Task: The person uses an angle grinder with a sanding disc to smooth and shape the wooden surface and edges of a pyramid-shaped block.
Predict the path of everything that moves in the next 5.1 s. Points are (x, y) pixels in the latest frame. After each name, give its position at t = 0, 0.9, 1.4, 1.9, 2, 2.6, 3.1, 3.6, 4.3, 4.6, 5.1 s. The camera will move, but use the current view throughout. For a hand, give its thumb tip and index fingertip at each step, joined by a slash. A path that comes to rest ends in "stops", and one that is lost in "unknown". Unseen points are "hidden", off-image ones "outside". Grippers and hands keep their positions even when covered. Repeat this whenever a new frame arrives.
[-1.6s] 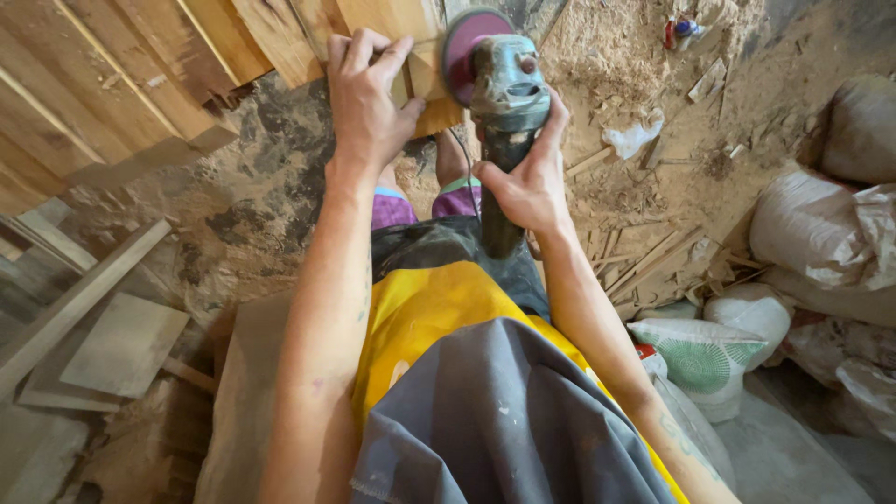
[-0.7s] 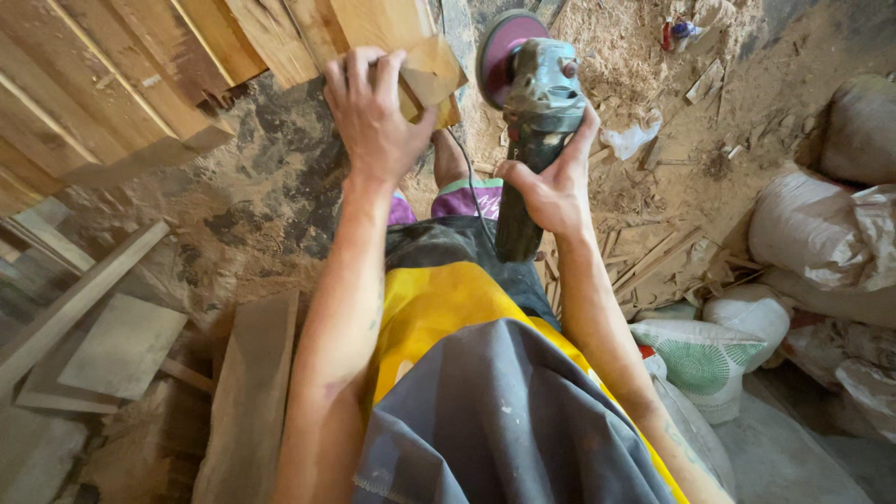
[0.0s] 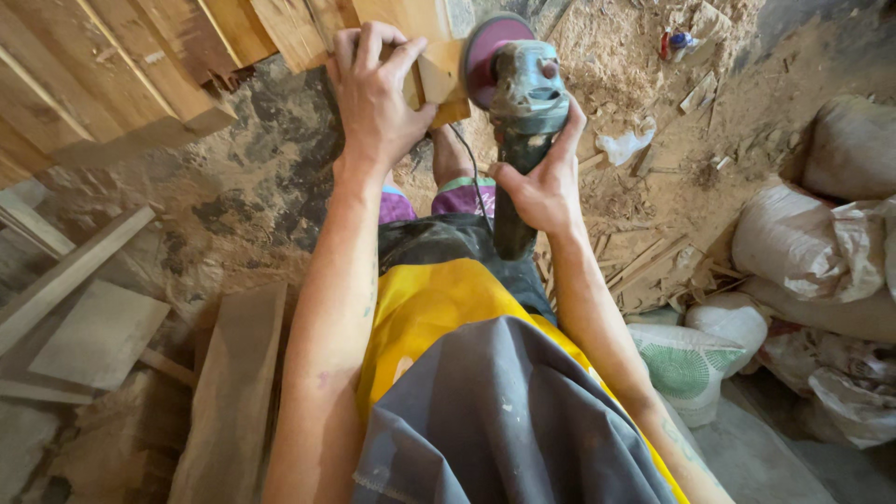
angle grinder with sanding disc: (526, 130) (533, 136) (532, 146) (539, 135) (537, 133) (516, 132) (523, 134) (541, 140) (531, 164) (524, 154) (524, 138)
left hand: (431, 101)/(424, 46) (431, 102)/(421, 50) (430, 105)/(421, 52) (441, 102)/(388, 56) (437, 96)/(395, 53) (425, 99)/(417, 47) (429, 98)/(420, 46) (424, 101)/(412, 43) (426, 103)/(414, 42) (421, 103)/(414, 52) (422, 109)/(416, 58)
right hand: (497, 165)/(565, 92) (503, 168)/(574, 101) (505, 174)/(568, 113) (506, 166)/(573, 102) (503, 166)/(574, 100) (493, 166)/(560, 92) (493, 169)/(567, 101) (515, 172)/(568, 113) (534, 172)/(525, 135) (527, 167)/(513, 130) (526, 146)/(517, 112)

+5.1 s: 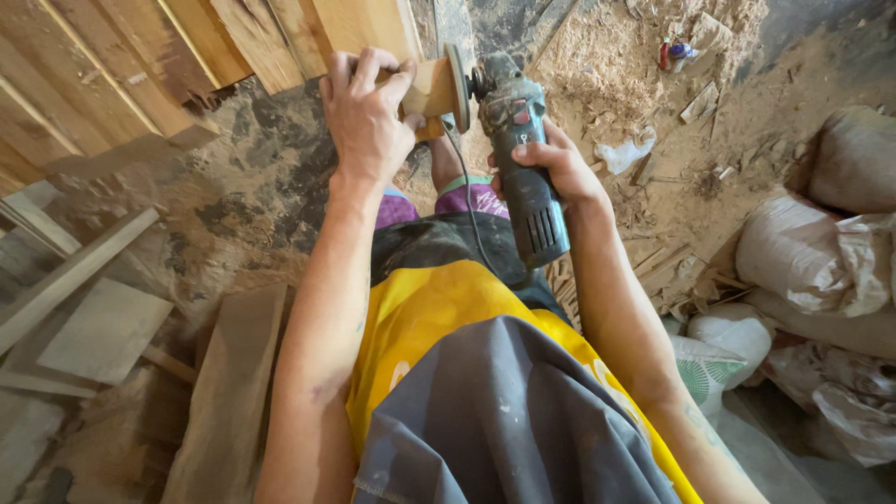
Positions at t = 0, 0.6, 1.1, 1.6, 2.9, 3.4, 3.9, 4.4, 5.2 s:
angle grinder with sanding disc: (519, 147) (520, 174) (537, 182) (527, 170) (521, 191) (534, 173) (520, 162) (522, 149) (544, 174)
left hand: (418, 119)/(412, 69) (417, 117)/(409, 72) (423, 116)/(374, 104) (430, 103)/(412, 49) (418, 117)/(409, 67) (411, 113)/(412, 57) (418, 115)/(414, 67) (418, 113)/(413, 73) (400, 129)/(382, 65)
right hand: (521, 155)/(513, 121) (521, 183)/(511, 148) (536, 188)/(528, 159) (529, 176)/(519, 142) (521, 191)/(511, 161) (533, 179)/(526, 149) (522, 168)/(512, 138) (522, 150)/(512, 118) (545, 175)/(537, 148)

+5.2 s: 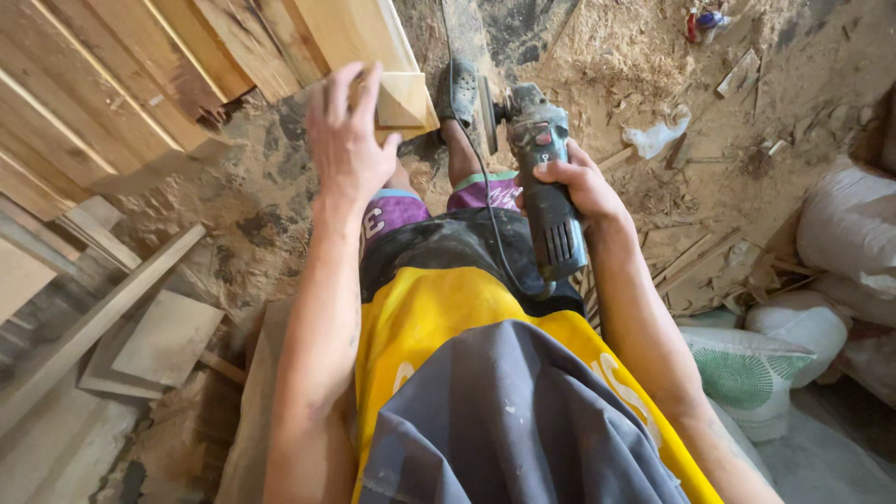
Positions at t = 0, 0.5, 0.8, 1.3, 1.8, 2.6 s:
angle grinder with sanding disc: (543, 171) (517, 166) (516, 160) (515, 151) (544, 175) (518, 163)
pyramid-shaped wooden block: (400, 99) (417, 92) (417, 93) (417, 96) (400, 100) (420, 91)
left hand: (396, 137)/(372, 77) (419, 122)/(394, 72) (414, 121)/(396, 73) (415, 125)/(397, 79) (417, 123)/(376, 130) (417, 119)/(404, 73)
right hand: (542, 172)/(535, 145) (516, 168)/(506, 140) (513, 163)/(505, 135) (511, 151)/(503, 118) (539, 172)/(533, 146) (517, 163)/(508, 131)

